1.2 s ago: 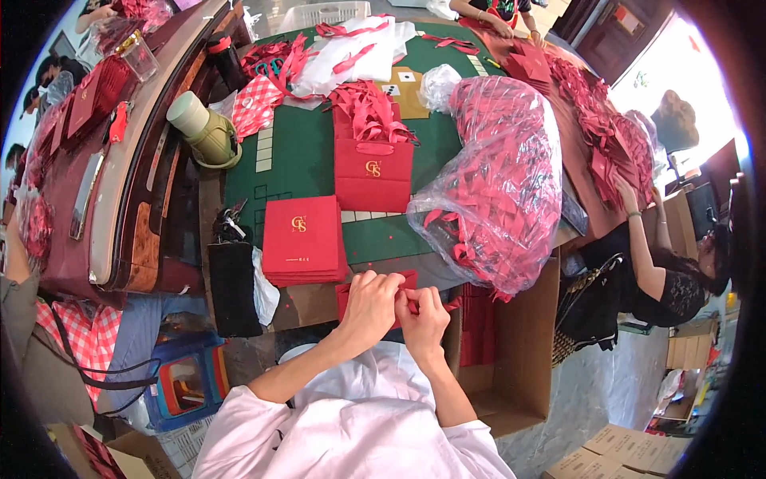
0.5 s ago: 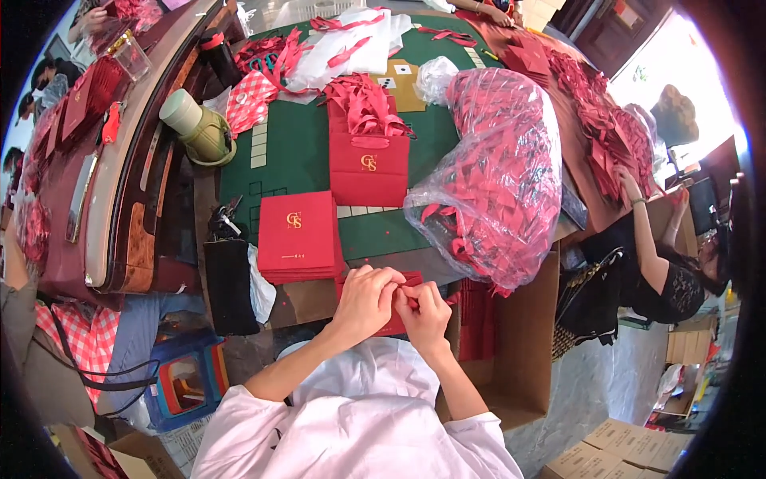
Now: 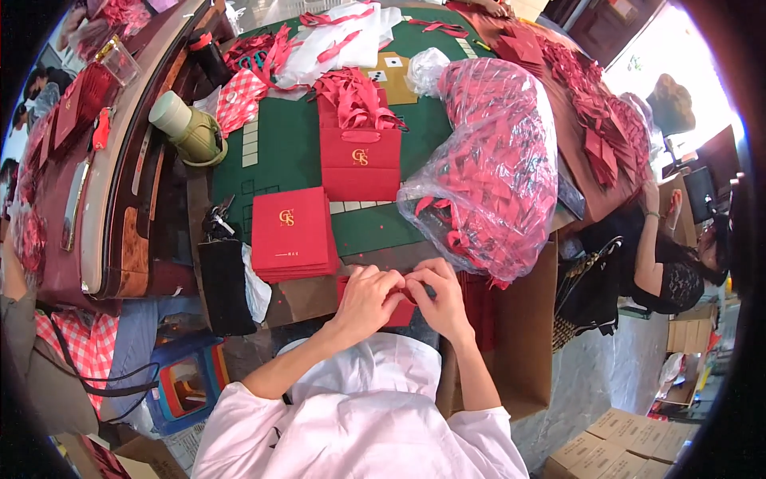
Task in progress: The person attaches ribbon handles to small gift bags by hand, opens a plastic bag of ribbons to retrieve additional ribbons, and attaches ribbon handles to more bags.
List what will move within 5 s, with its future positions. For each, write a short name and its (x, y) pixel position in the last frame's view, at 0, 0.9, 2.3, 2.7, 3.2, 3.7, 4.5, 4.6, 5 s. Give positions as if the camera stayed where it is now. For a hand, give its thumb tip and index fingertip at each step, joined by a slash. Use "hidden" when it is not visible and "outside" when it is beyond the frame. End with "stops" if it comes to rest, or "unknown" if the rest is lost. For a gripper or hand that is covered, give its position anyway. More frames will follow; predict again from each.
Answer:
red paper gift bag with gold logo: (378, 301) (387, 302) (388, 274) (384, 282) (390, 289) (390, 287) (405, 282) (403, 282) (392, 287)
red ribbon handle: (408, 291) (416, 290) (437, 267) (436, 262) (434, 267) (432, 270) (426, 253) (427, 253) (410, 287)
left hand: (400, 296)/(397, 287) (401, 294)/(396, 287) (384, 294)/(382, 290) (378, 265)/(379, 247) (375, 258)/(380, 250) (374, 262)/(381, 254) (392, 265)/(384, 253) (391, 266)/(382, 253) (389, 279)/(391, 276)
right hand: (413, 284)/(412, 278) (432, 270)/(424, 269) (386, 303)/(393, 278) (398, 279)/(400, 271) (391, 270)/(397, 269) (389, 270)/(395, 272) (401, 274)/(402, 260) (407, 270)/(407, 253) (401, 266)/(400, 265)

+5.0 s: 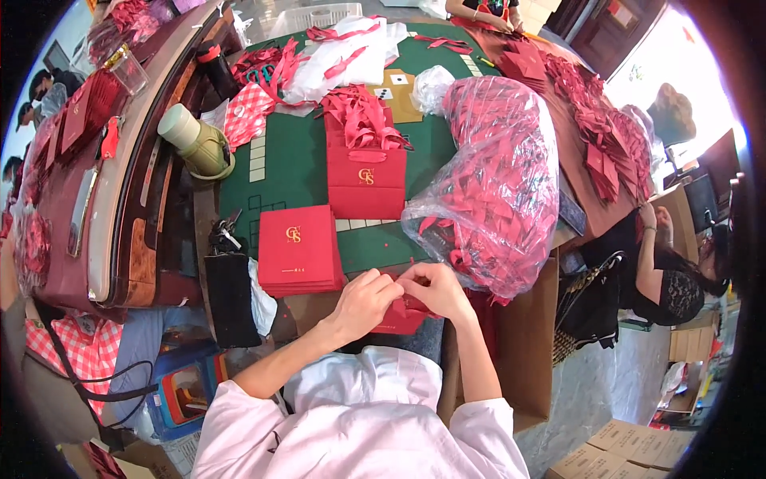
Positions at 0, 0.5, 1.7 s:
left hand: (392, 296)/(395, 293) (389, 290)/(382, 282) (404, 276)/(400, 274)
right hand: (404, 284)/(404, 282) (416, 250)/(418, 247) (409, 268)/(404, 265)

